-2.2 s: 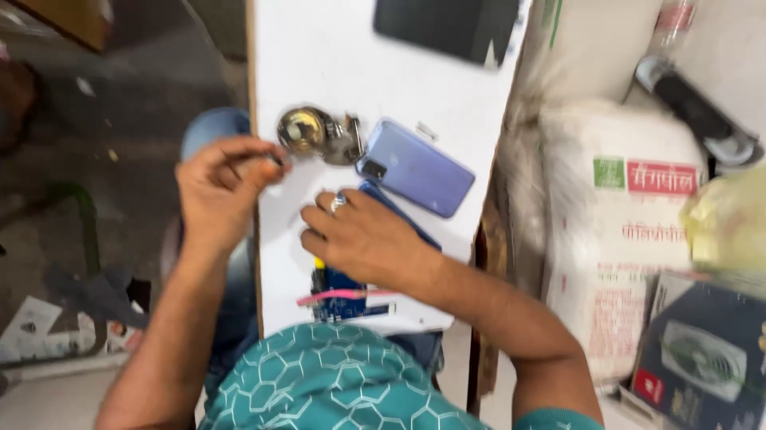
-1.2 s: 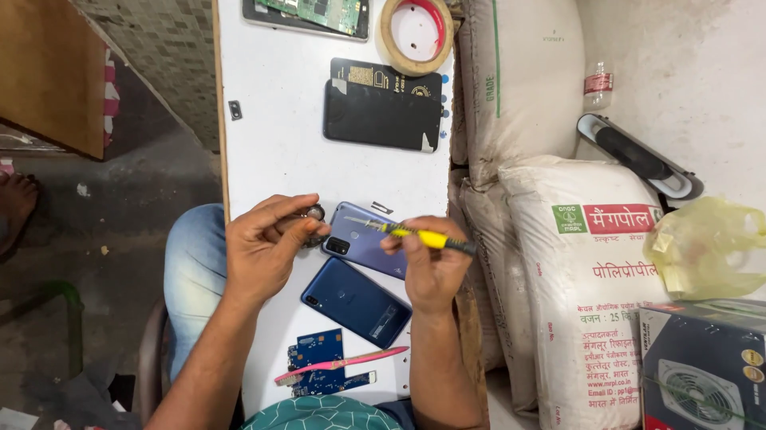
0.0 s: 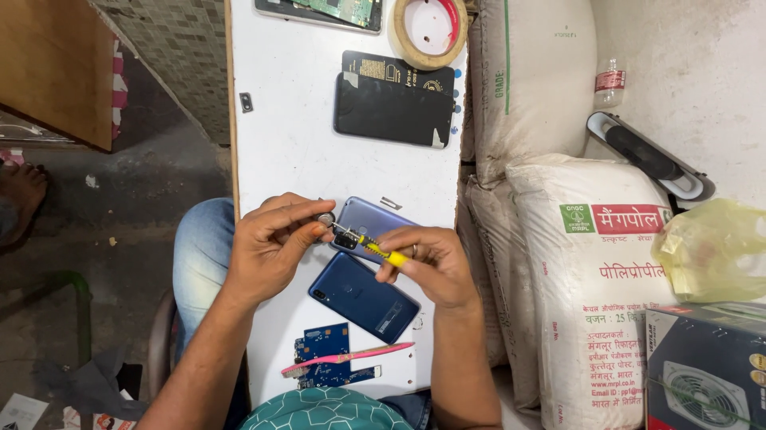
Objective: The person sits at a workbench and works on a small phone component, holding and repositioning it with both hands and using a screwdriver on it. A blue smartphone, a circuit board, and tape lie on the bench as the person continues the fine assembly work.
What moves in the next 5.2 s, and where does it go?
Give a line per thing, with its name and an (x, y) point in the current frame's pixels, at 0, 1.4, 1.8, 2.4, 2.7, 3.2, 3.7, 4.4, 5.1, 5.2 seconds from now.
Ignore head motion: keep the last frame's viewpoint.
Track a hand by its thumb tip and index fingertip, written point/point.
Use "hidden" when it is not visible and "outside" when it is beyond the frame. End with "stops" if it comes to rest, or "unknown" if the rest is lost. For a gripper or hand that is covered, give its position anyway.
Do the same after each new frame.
small metal phone component: (326, 220) (326, 234) (324, 243) (326, 258) (323, 258) (318, 268) (317, 265) (320, 263) (311, 270) (311, 271)
yellow and black screwdriver: (383, 252) (361, 260) (344, 264) (340, 274) (336, 276) (342, 297) (331, 284) (337, 281) (340, 288) (340, 288)
left hand: (321, 229)/(330, 206) (328, 243)/(333, 217) (327, 249)/(330, 230) (320, 258)/(321, 245) (318, 259)/(318, 247) (318, 277)/(308, 262) (320, 273)/(308, 256) (323, 272)/(311, 250) (316, 277)/(309, 256) (316, 279)/(308, 257)
right hand: (407, 263)/(385, 243) (349, 259)/(344, 241) (345, 271)/(338, 254) (342, 281)/(331, 264) (338, 285)/(325, 268) (331, 293)/(331, 274) (329, 292)/(324, 272) (339, 289)/(334, 270) stops

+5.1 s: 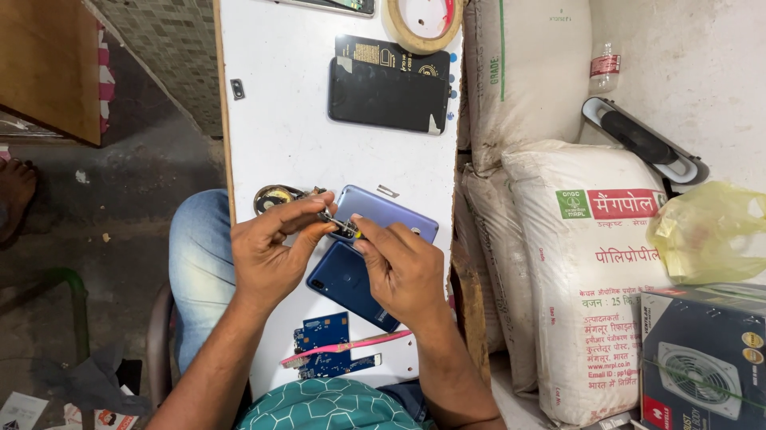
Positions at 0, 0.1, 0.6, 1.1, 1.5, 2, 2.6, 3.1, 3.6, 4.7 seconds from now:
small metal phone component: (324, 216) (325, 217) (327, 213) (331, 221) (334, 226) (333, 217) (330, 218) (325, 222) (325, 225) (309, 219)
yellow and black screwdriver: (357, 233) (357, 234) (359, 237) (366, 246) (352, 243) (359, 239) (355, 241) (351, 241) (347, 243) (373, 242)
left hand: (329, 224)/(322, 200) (330, 227)/(321, 202) (327, 224)/(323, 203) (329, 231)/(327, 210) (332, 235)/(330, 215) (336, 226)/(323, 198) (333, 230)/(324, 209) (331, 229)/(321, 218) (328, 228)/(317, 222) (302, 222)/(299, 205)
right hand: (353, 240)/(357, 214) (354, 240)/(356, 215) (353, 241)/(359, 216) (349, 244)/(349, 222) (357, 250)/(355, 228) (355, 242)/(352, 219) (350, 242)/(350, 216) (348, 245)/(349, 218) (348, 249)/(350, 221) (379, 251)/(365, 229)

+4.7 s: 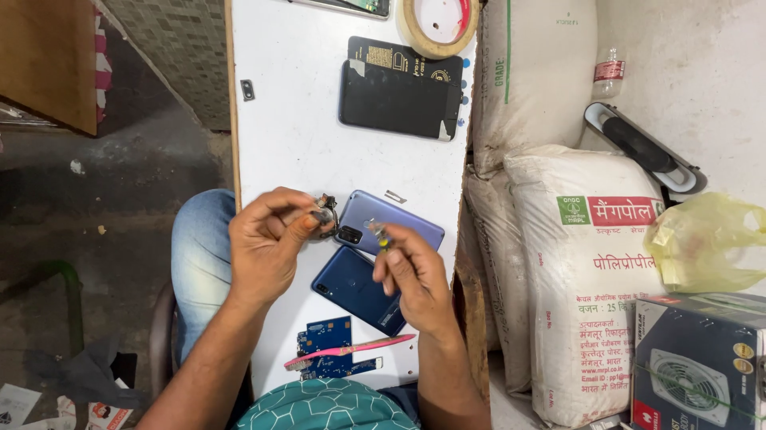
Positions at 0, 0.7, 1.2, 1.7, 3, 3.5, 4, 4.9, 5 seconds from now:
small metal phone component: (321, 216) (354, 227) (354, 239) (347, 257) (362, 242) (358, 245) (352, 245) (230, 272) (231, 325)
yellow and black screwdriver: (384, 241) (392, 236) (386, 247) (376, 283) (396, 248) (400, 247) (387, 265) (412, 302) (414, 333)
left hand: (314, 219)/(311, 202) (338, 228)/(346, 220) (340, 238)/(348, 227) (337, 252)/(346, 244) (351, 258)/(353, 236) (352, 258)/(350, 233) (349, 257)/(350, 236) (234, 274)/(225, 264) (237, 326)/(228, 313)
right hand: (391, 251)/(376, 227) (359, 233)/(360, 217) (358, 238)/(357, 227) (353, 259)/(356, 249) (361, 247)/(361, 231) (364, 248)/(362, 234) (352, 253)/(359, 232) (381, 297)/(398, 274) (381, 335)/(399, 312)

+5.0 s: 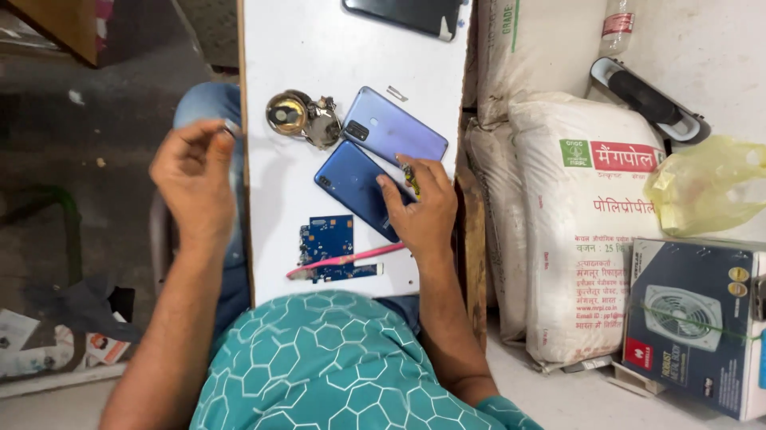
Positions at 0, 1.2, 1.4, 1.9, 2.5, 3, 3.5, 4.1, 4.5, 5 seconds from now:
small metal phone component: (230, 128) (311, 215) (304, 202) (314, 141) (340, 146) (347, 126) (359, 135) (376, 137) (371, 141) (348, 128)
yellow and black screwdriver: (412, 179) (465, 210) (466, 208) (459, 190) (449, 166) (458, 162) (466, 161) (475, 153) (467, 150) (408, 148)
light purple smartphone: (395, 130) (395, 130) (395, 130) (399, 123) (379, 60) stops
left hand: (236, 127)/(227, 117) (327, 219)/(312, 193) (319, 203)/(304, 178) (323, 134)/(312, 110) (362, 141)/(346, 118) (370, 118)/(353, 93) (376, 130)/(360, 106) (393, 142)/(388, 116) (387, 146)/(385, 122) (366, 132)/(358, 100)
right hand: (380, 181)/(398, 158) (442, 186)/(467, 160) (444, 184)/(468, 159) (419, 198)/(450, 173) (409, 152)/(440, 117) (421, 137)/(437, 112) (426, 137)/(441, 113) (439, 131)/(449, 109) (420, 136)/(441, 106) (390, 131)/(390, 98)

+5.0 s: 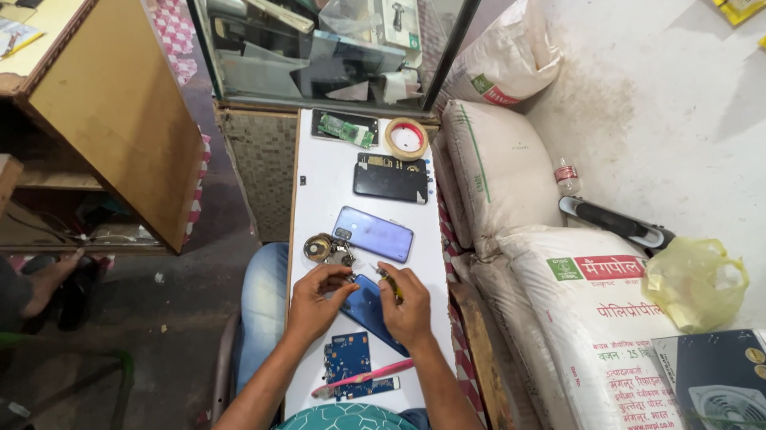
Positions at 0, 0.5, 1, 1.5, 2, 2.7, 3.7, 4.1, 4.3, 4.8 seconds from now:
right hand: (380, 277)/(378, 257) (376, 289)/(375, 276) (376, 291)/(378, 280) (377, 288)/(379, 277) (384, 283)/(387, 272) (402, 252)/(399, 243) (393, 204)/(390, 199) (397, 207)/(395, 202) (401, 209)/(397, 205) (402, 222)/(401, 208)

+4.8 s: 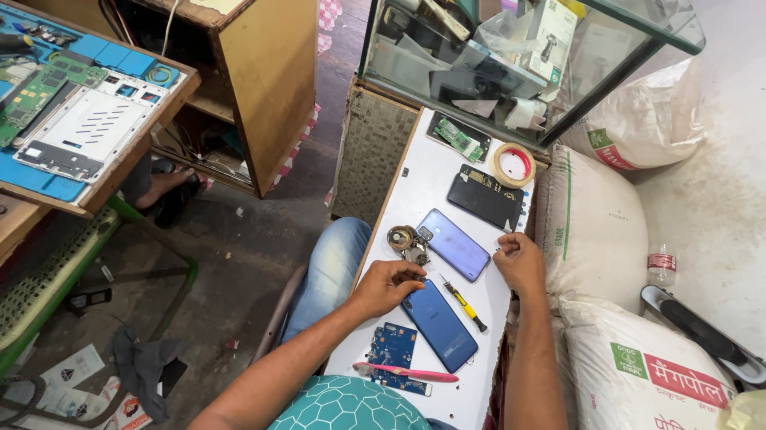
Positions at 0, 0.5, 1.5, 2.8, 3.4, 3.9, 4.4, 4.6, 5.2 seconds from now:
small metal phone component: (420, 278) (418, 277) (429, 291) (429, 294) (426, 298) (426, 294) (421, 294) stops
left hand: (428, 283)/(432, 271) (427, 284)/(431, 274) (429, 294)/(435, 278) (426, 298)/(431, 285) (422, 300)/(430, 290) (421, 301)/(429, 287) (418, 299)/(417, 289) (417, 297)/(415, 287) (413, 293)/(414, 284)
right hand: (491, 246)/(494, 232) (499, 252)/(499, 231) (429, 286)/(424, 277) (431, 295)/(432, 297) (430, 303)/(428, 302) (432, 298)/(428, 296) (436, 301)/(440, 292) stops

